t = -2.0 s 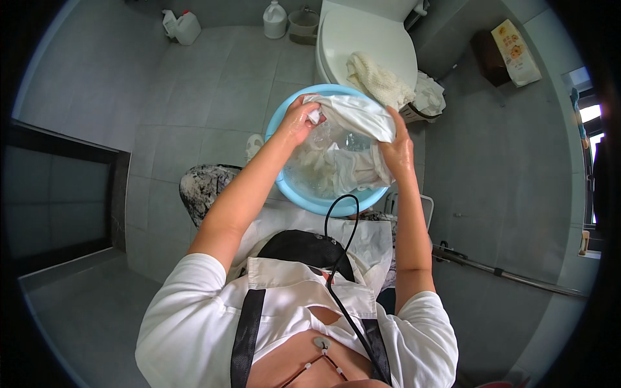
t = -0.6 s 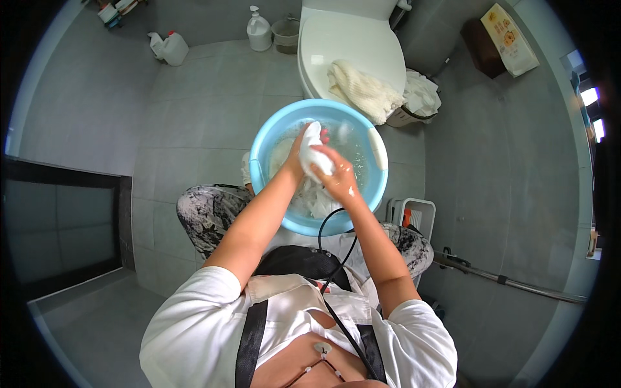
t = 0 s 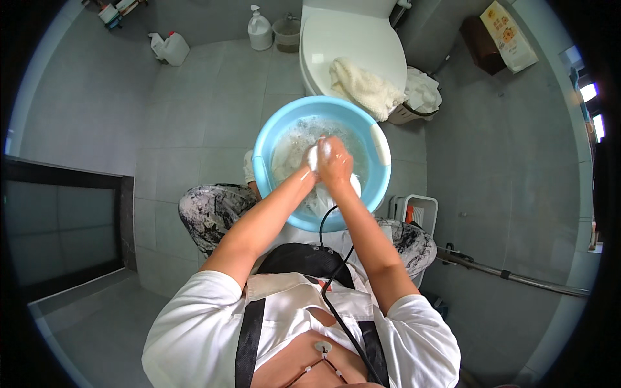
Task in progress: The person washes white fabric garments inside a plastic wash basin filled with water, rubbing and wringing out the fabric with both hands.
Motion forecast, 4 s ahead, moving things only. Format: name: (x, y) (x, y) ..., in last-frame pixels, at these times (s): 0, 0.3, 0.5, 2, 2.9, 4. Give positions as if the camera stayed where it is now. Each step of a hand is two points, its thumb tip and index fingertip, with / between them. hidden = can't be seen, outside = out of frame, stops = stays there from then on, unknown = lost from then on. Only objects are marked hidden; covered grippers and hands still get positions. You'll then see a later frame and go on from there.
white fabric garment: (320, 173) (333, 166) (326, 160) (310, 161) (318, 177) (320, 174)
left hand: (322, 136)/(331, 146) (312, 130)/(320, 139) (307, 135)/(305, 136) (294, 126)/(305, 132) (298, 148)/(290, 140) (318, 135)/(332, 145)
right hand: (321, 144)/(325, 141) (347, 139)/(348, 139) (338, 146)/(349, 131) (313, 156)/(318, 148) (330, 164)/(338, 148) (321, 157)/(327, 154)

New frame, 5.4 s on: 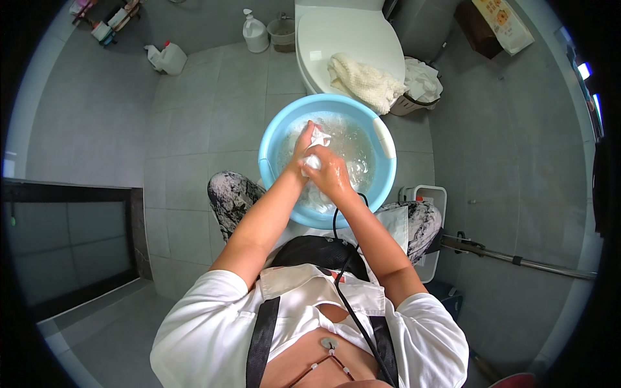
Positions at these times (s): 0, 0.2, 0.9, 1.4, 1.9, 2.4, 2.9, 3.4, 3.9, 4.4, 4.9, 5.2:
white fabric garment: (315, 155) (328, 155) (333, 160) (341, 156) (336, 153) (323, 157) (332, 150) (324, 146) (327, 155) (323, 153) (329, 145) (336, 144)
left hand: (311, 123)/(322, 127) (314, 124)/(325, 129) (287, 115)/(296, 130) (303, 128)/(309, 126) (300, 124)/(300, 116) (312, 142)/(303, 135) (315, 124)/(329, 126) (307, 111)/(317, 119) (329, 125)/(339, 133) (304, 116)/(315, 125) (299, 122)/(304, 115) (303, 114)/(305, 107)
right hand: (304, 163)/(309, 151) (326, 137)/(333, 137) (366, 137)/(362, 139) (382, 132)/(363, 131) (379, 137)/(376, 130) (337, 160)/(339, 148) (345, 147)/(336, 128) (324, 155)/(330, 142) (330, 137)/(336, 135) (348, 142)/(352, 139) (369, 130)/(367, 128) (385, 123)/(382, 118)

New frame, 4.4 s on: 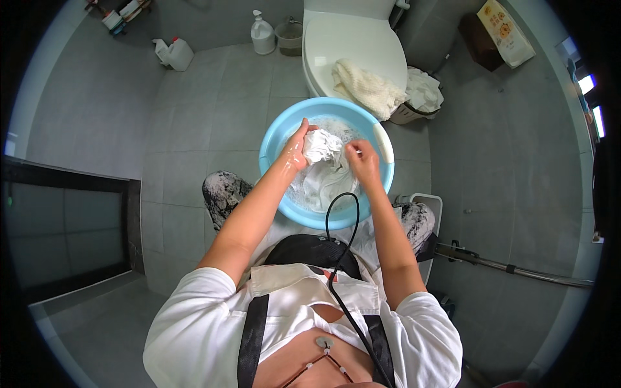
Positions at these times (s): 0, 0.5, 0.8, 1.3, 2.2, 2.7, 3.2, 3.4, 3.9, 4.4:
white fabric garment: (323, 156) (329, 149) (337, 149) (327, 158) (334, 153) (330, 152) (333, 160) (327, 151) (324, 178) (325, 153)
left hand: (306, 119)/(317, 129) (302, 125)/(306, 118) (306, 117)/(307, 111) (321, 147)/(320, 133) (312, 126)/(320, 125) (325, 124)/(335, 130) (324, 132)/(331, 139) (299, 121)/(302, 121) (319, 156)/(320, 142) (317, 125)/(328, 129)
right hand: (348, 147)/(352, 145) (369, 137)/(367, 135) (385, 131)/(383, 125) (337, 157)/(349, 138) (360, 140)/(357, 136) (330, 140)/(337, 142) (344, 134)/(350, 139) (353, 137)/(357, 134) (340, 159)/(342, 156) (331, 151)/(327, 138)

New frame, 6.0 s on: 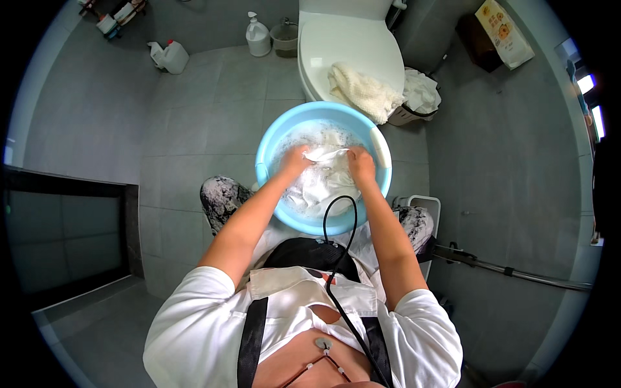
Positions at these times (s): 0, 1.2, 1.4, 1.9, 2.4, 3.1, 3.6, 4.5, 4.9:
white fabric garment: (326, 170) (330, 172) (325, 175) (311, 169) (316, 168) (317, 166) (327, 179) (308, 176) (323, 176)
left hand: (311, 161)/(310, 148) (322, 165)/(322, 151) (313, 169)/(320, 154) (298, 150)/(300, 145) (308, 144)/(322, 147) (317, 146)/(328, 146) (319, 152)/(329, 158) (296, 166)/(290, 154) (309, 146)/(317, 146)
right hand: (348, 152)/(350, 151) (341, 163)/(346, 150) (332, 177)/(339, 148) (334, 177)/(336, 166) (318, 168)/(316, 150) (327, 153)/(330, 156) (333, 152)/(335, 154) (332, 178)/(331, 166) (326, 169)/(320, 151)

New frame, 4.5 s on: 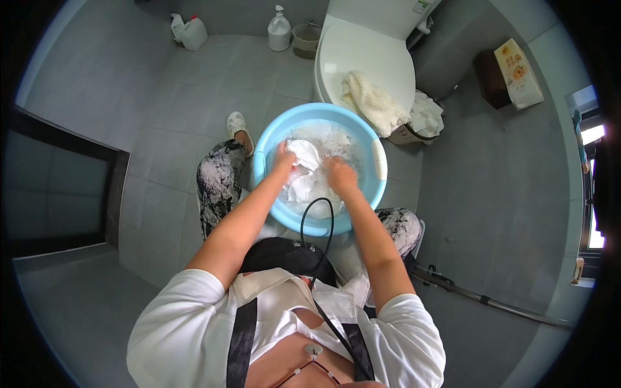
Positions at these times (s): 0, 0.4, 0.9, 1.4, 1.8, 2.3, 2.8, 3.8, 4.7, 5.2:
white fabric garment: (304, 167) (319, 168) (333, 159) (333, 160) (338, 163) (340, 155) (338, 159) (317, 169) (327, 167) (321, 183)
left hand: (295, 155)/(291, 142) (311, 138)/(319, 140) (332, 129)/(338, 137) (335, 138)/(341, 147) (333, 135)/(338, 144) (299, 118)/(305, 124) (307, 134)/(303, 127) (291, 133)/(297, 132) (309, 135)/(309, 137) (311, 155)/(308, 157)
right hand: (327, 174)/(328, 162) (324, 161)/(321, 143) (345, 141)/(347, 144) (344, 138)/(343, 144) (355, 144)/(353, 152) (386, 158)/(388, 152) (372, 142)/(371, 139) (343, 185)/(347, 180) (362, 158)/(360, 158) (338, 170)/(342, 169)

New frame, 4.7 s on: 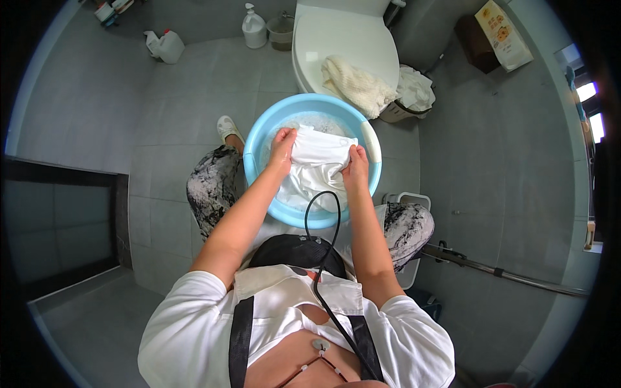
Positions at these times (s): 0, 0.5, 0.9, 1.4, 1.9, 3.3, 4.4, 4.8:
white fabric garment: (318, 161) (315, 177) (310, 160) (319, 162) (325, 162) (320, 164) (313, 165) (320, 160)
left hand: (294, 131)/(295, 133) (300, 150)/(297, 153) (293, 124)/(305, 129) (310, 128)/(324, 134) (302, 123)/(313, 132) (317, 141)/(314, 135) (307, 126)/(304, 126) (302, 121)/(298, 121)
right hand: (354, 146)/(352, 147) (330, 161)/(335, 159) (317, 147)/(317, 150) (319, 138)/(323, 134) (353, 131)/(352, 127) (331, 167)/(332, 162) (320, 169)/(323, 159) (340, 146)/(350, 141)

